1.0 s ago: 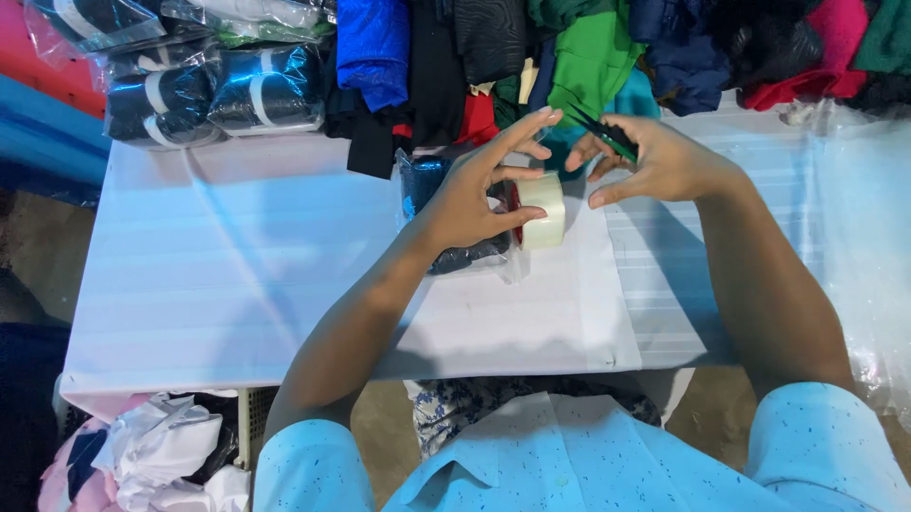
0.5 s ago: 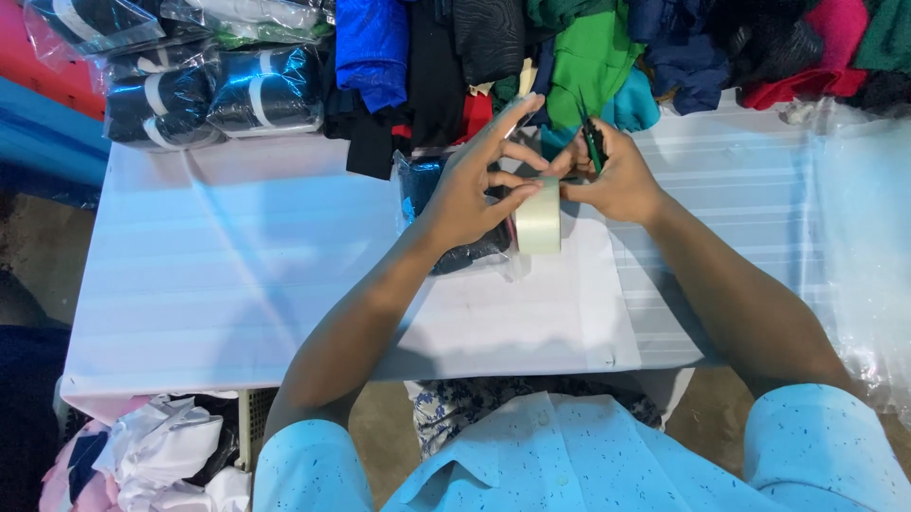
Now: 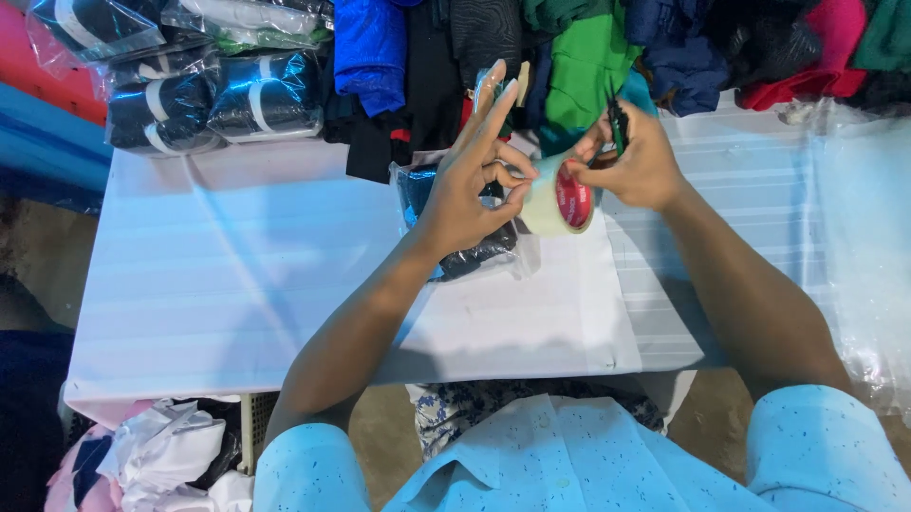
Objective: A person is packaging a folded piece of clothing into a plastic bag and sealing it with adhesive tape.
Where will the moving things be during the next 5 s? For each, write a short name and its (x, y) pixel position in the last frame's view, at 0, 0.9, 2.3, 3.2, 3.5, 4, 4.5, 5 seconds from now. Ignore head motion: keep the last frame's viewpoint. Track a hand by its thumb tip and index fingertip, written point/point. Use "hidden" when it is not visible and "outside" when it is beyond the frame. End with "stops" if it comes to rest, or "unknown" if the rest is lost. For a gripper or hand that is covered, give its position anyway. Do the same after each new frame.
roll of clear tape: (557, 196) (682, 192) (672, 185) stops
green-handled thread snips: (616, 121) (725, 119) (688, 173) stops
plastic bag with folded black clothing: (455, 220) (455, 220) (448, 224) (469, 196) (501, 198) (515, 226) (495, 221) (489, 217)
left hand: (533, 176)/(512, 91) (428, 145)/(431, 98) (419, 238)/(409, 140) (436, 217)/(393, 108) (456, 232)/(442, 129) (529, 287)/(517, 161) (521, 276)/(506, 148) (492, 266)/(517, 176)
right hand: (564, 167)/(609, 145) (698, 171)/(707, 148) (513, 234)/(512, 189) (534, 227)/(532, 153) (545, 224)/(557, 145) (543, 206)/(553, 136) (513, 261)/(492, 214) (518, 248)/(507, 205)

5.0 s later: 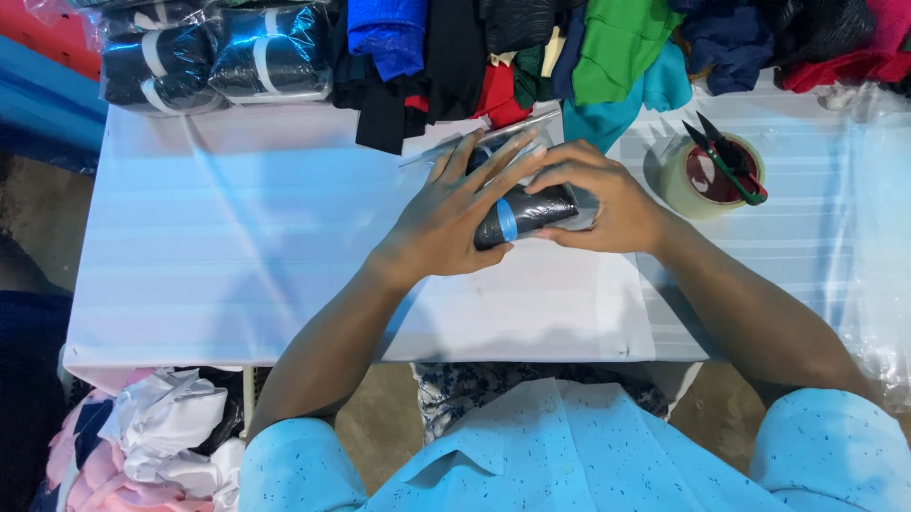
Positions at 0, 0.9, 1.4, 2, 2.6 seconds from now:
plastic bag with folded black clothing: (518, 202) (518, 200) (506, 200) (493, 220) (492, 221)
left hand: (506, 249)/(541, 156) (507, 250)/(549, 165) (508, 238)/(514, 136) (526, 209)/(528, 176) (505, 234)/(522, 189)
right hand: (536, 232)/(528, 186) (547, 154)/(544, 155) (554, 213)/(549, 221) (531, 210)/(539, 214) (522, 208)/(523, 206)

